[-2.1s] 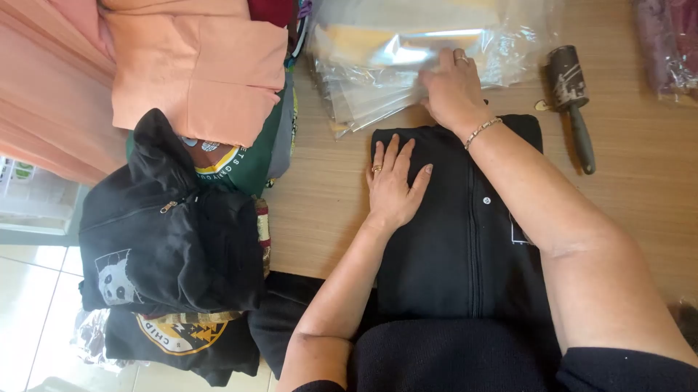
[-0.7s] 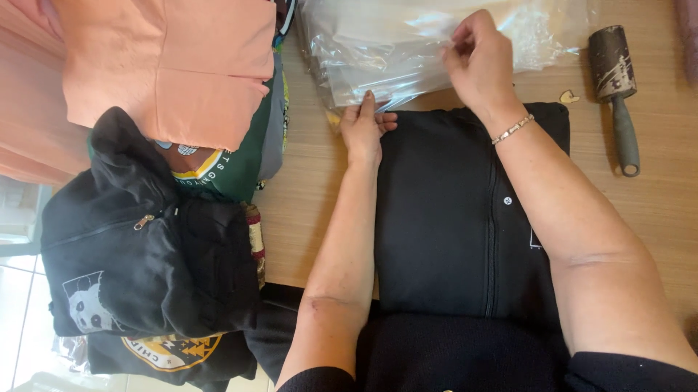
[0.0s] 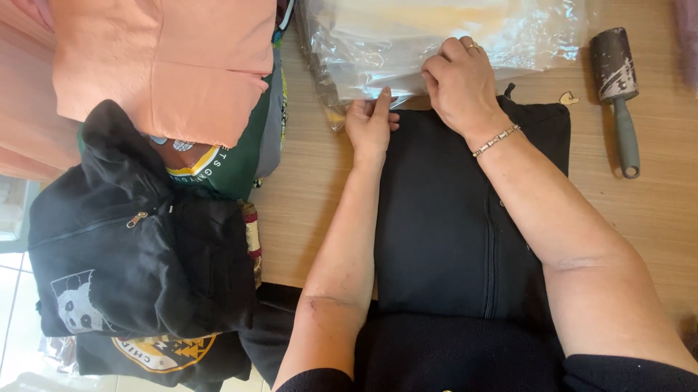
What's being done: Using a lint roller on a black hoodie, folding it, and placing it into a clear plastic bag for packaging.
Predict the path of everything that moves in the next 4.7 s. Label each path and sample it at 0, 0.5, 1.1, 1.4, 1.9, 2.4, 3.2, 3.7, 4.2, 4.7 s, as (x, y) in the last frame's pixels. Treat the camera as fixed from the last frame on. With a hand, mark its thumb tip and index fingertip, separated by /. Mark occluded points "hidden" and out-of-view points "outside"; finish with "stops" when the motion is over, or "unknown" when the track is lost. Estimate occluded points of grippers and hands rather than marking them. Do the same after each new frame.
stack of clear plastic bags: (436, 41) (439, 36) (441, 33) (439, 26) (409, 42) (393, 47) (391, 56) (387, 50) (380, 40) (365, 51)
left hand: (386, 89)/(385, 102) (378, 92)/(335, 89) (413, 94)/(409, 75) (367, 87)/(380, 71) (380, 89)/(381, 84) (379, 88)/(349, 80) (363, 83)/(357, 78) (368, 84)/(359, 85) (374, 79)/(386, 71) (355, 69)/(377, 60)
right hand: (428, 68)/(427, 72) (427, 58)/(431, 55) (500, 21)/(493, 17) (445, 75)/(449, 75) (476, 34)/(507, 0) (452, 58)/(464, 20) (508, 42)/(512, 8) (500, 23)/outside (447, 56)/(468, 11) (430, 84)/(431, 31)

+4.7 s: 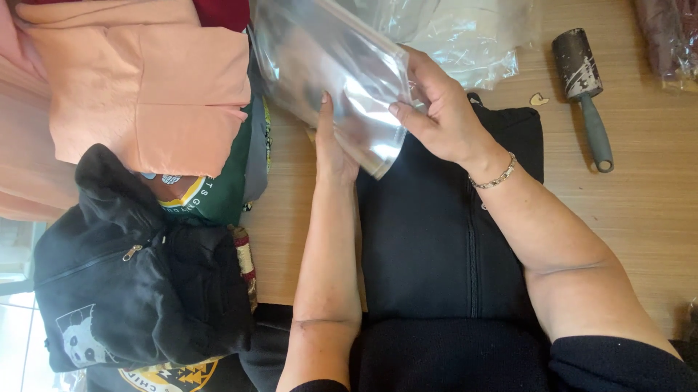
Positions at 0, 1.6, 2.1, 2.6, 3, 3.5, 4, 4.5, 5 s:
single clear plastic bag: hidden hidden (598, 86) (629, 163) (475, 270) (400, 205) (403, 222) (369, 273) (357, 269)
stack of clear plastic bags: (333, 76) (381, 72) (383, 45) (399, 114) stops
left hand: (325, 94)/(348, 82) (351, 103)/(364, 108) (383, 93)/(379, 94) (410, 255)/(424, 157) (371, 226)/(378, 205) (318, 242)/(317, 236) (317, 265)/(293, 245) (434, 298)/(409, 267) (378, 288)/(385, 275)

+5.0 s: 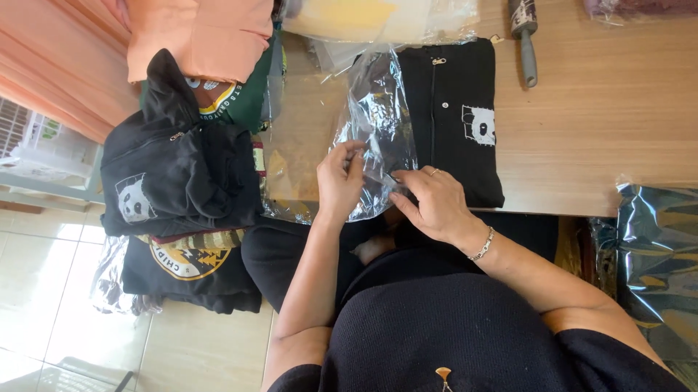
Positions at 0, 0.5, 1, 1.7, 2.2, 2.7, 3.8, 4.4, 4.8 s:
folded black zip hoodie with panda print: (425, 125) (425, 125) (423, 134) (448, 154) (458, 149) (539, 113) (453, 166) (453, 169) (459, 172)
single clear plastic bag: (340, 136) (312, 123) (315, 129) (306, 127) (304, 123) (334, 102) (320, 124) (316, 117) (318, 113)
left hand: (357, 157)/(362, 146) (297, 149)/(298, 135) (308, 154)/(312, 138) (304, 152)/(288, 135) (315, 125)/(300, 130) (375, 131)/(394, 126) (368, 116)/(370, 111) (360, 106)/(345, 102) (382, 89)/(382, 82)
right hand: (393, 194)/(396, 179) (480, 117)/(519, 94) (444, 126)/(456, 115) (441, 105)/(459, 92) (478, 94)/(470, 76) (615, 81)/(600, 36) (440, 135)/(448, 117) (424, 146)/(422, 116) (421, 149)/(418, 128)

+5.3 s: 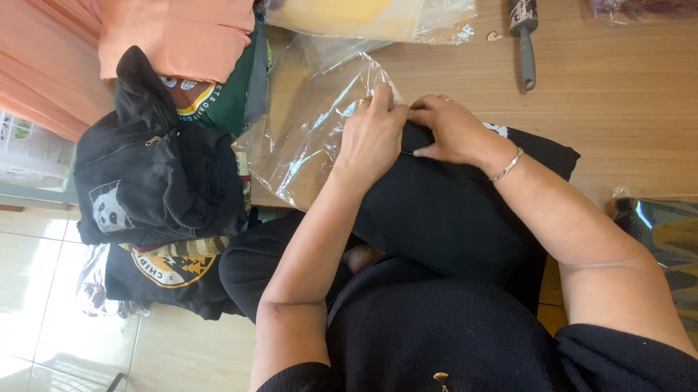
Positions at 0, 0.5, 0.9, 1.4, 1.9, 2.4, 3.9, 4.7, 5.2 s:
folded black zip hoodie with panda print: (458, 191) (455, 191) (462, 169) (462, 169) (464, 161) (459, 164) (489, 157) (500, 161) (488, 162)
single clear plastic bag: (314, 125) (321, 124) (362, 94) (406, 80) (409, 71) (409, 64) (422, 58) (416, 57) (401, 61)
left hand: (399, 115)/(399, 120) (423, 127)/(428, 115) (359, 157)/(355, 165) (360, 164)/(364, 165) (362, 151)/(342, 117) (377, 123)/(348, 100) (366, 111)/(363, 106) (385, 119)/(383, 122) (385, 106)/(387, 100)
right hand: (417, 154)/(407, 121) (406, 120)/(404, 105) (453, 82)/(461, 83) (494, 69)/(505, 66) (475, 109)/(481, 61) (462, 112)/(484, 55) (420, 148)/(418, 124) (433, 138)/(435, 113) (418, 147)/(417, 125)

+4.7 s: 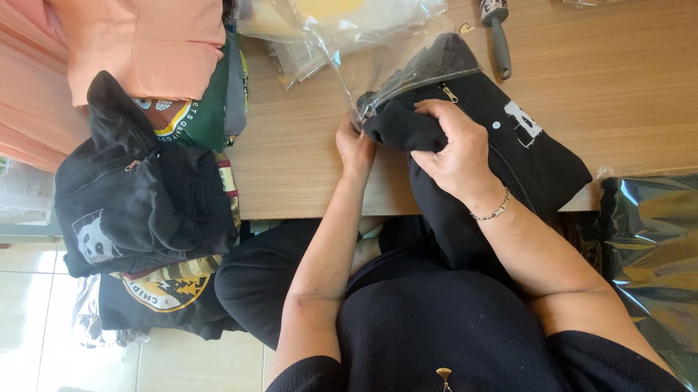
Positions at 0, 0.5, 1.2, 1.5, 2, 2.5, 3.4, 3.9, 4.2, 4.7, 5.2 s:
folded black zip hoodie with panda print: (485, 152) (473, 155) (463, 151) (455, 152) (458, 150) (458, 150) (445, 151) (432, 148) (387, 175) (371, 168) (373, 173)
single clear plastic bag: (393, 54) (378, 60) (365, 59) (373, 60) (375, 59) (367, 62) (340, 61) (338, 54) (324, 65) (320, 82) (325, 93)
left hand: (367, 120)/(366, 123) (367, 107)/(368, 100) (355, 138)/(362, 128) (346, 139)/(310, 128) (342, 135)/(334, 129) (331, 133)/(330, 132) (355, 160)/(341, 143) (376, 110)/(361, 100) (340, 119)/(324, 104) (282, 119)/(302, 105) (283, 115)/(294, 114)
right hand: (416, 136)/(415, 111) (402, 147)/(398, 125) (384, 139)/(378, 115) (373, 145)/(359, 121) (379, 143)/(371, 113) (382, 138)/(378, 108) (410, 115)/(407, 94) (424, 59)/(428, 59) (384, 107)/(391, 92) (415, 57)/(403, 68) (399, 101)/(397, 86)

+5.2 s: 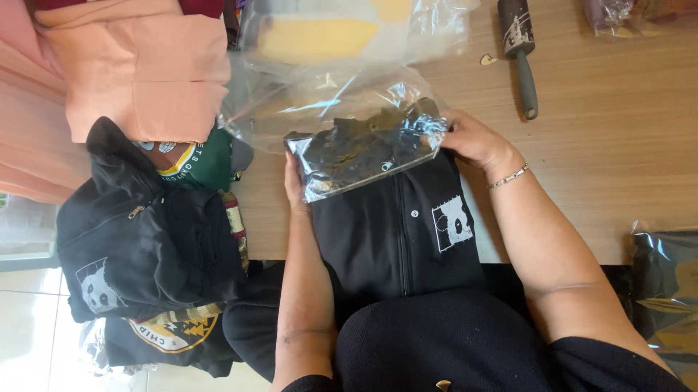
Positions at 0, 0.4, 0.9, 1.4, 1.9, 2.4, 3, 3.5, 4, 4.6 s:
folded black zip hoodie with panda print: (390, 212) (389, 214) (387, 214) (385, 216) (386, 218) (387, 218) (386, 218) (387, 219) (392, 219) (397, 237)
single clear plastic bag: (338, 125) (331, 123) (329, 124) (323, 124) (326, 123) (337, 126) (340, 126) (343, 123) (351, 123) (355, 135)
left hand: (293, 144)/(304, 141) (295, 143)/(305, 140) (294, 173)/(303, 166) (283, 188)/(292, 179) (284, 193)/(293, 184) (291, 201)/(299, 192) (289, 191)/(297, 181) (289, 190)/(296, 179) (291, 191)/(299, 180) (307, 179)/(314, 166)
right hand: (419, 140)/(417, 122) (405, 139)/(407, 115) (398, 139)/(391, 123) (393, 166)/(384, 143) (386, 173)/(377, 137) (377, 169)/(379, 146) (412, 161)/(402, 161) (407, 141)/(398, 141) (419, 156)/(423, 143) (439, 171)/(444, 149)

